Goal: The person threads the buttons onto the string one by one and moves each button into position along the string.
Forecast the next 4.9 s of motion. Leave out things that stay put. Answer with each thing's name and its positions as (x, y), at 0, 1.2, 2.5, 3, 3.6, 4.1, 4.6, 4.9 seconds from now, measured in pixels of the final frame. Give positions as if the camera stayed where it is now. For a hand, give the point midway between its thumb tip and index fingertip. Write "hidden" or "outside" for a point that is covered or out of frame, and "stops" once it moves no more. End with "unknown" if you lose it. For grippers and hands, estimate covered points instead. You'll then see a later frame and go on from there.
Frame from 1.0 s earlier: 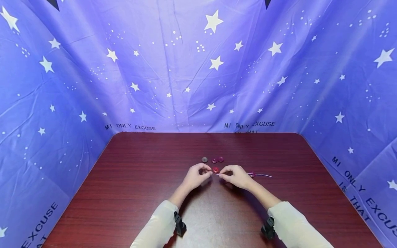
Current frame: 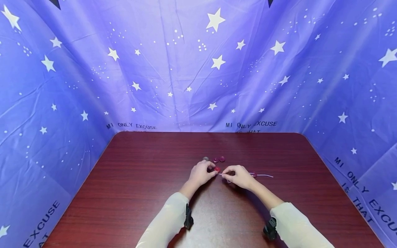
red button: (217, 169) (217, 169) (213, 168) stops

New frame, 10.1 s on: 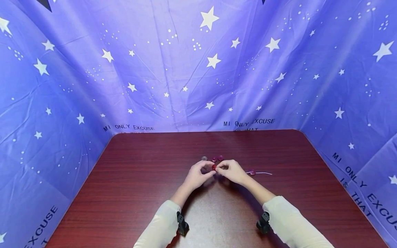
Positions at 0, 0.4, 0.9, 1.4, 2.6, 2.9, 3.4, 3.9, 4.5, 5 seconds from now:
red button: (214, 167) (215, 168) (215, 167) (215, 168) (213, 170) (214, 170) (216, 171) (218, 171) (221, 171) (223, 172)
thin white string: (247, 172) (247, 173) (247, 173) (247, 173) (247, 172) (247, 172) (248, 173) (214, 171) (217, 171) (219, 172)

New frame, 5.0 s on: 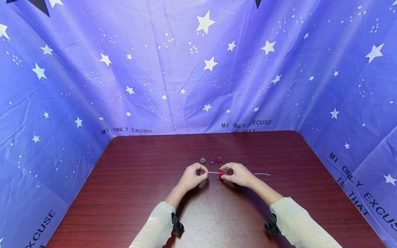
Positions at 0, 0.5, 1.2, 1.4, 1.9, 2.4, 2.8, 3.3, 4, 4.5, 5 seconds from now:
red button: (221, 173) (224, 173) (226, 173) (226, 173) (228, 173) (231, 173) (232, 173) (235, 173) (237, 174) (239, 173) (241, 172)
thin white string: (217, 173) (219, 173) (221, 173) (221, 173) (223, 173) (226, 173) (227, 174) (230, 174) (232, 174) stops
right hand: (224, 175) (226, 175) (229, 175) (229, 175) (231, 175) (233, 174) (235, 174) (237, 175) (240, 175) (242, 175) (244, 174)

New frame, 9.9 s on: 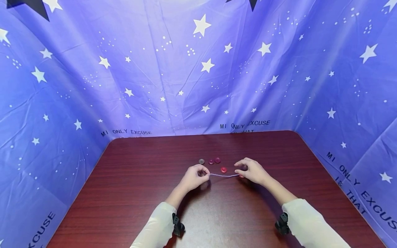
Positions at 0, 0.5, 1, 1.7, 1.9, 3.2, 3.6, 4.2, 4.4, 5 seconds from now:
thin white string: (234, 176) (232, 177) (226, 178) (217, 174) (217, 174) (218, 174) (224, 179) stops
left hand: (211, 177) (212, 177) (213, 176) (216, 176) (216, 177) (217, 176) (216, 173) (220, 170) (223, 170) (226, 169)
right hand: (239, 170) (233, 171) (226, 172) (221, 174) (220, 175) (223, 177) (226, 177) (229, 176) stops

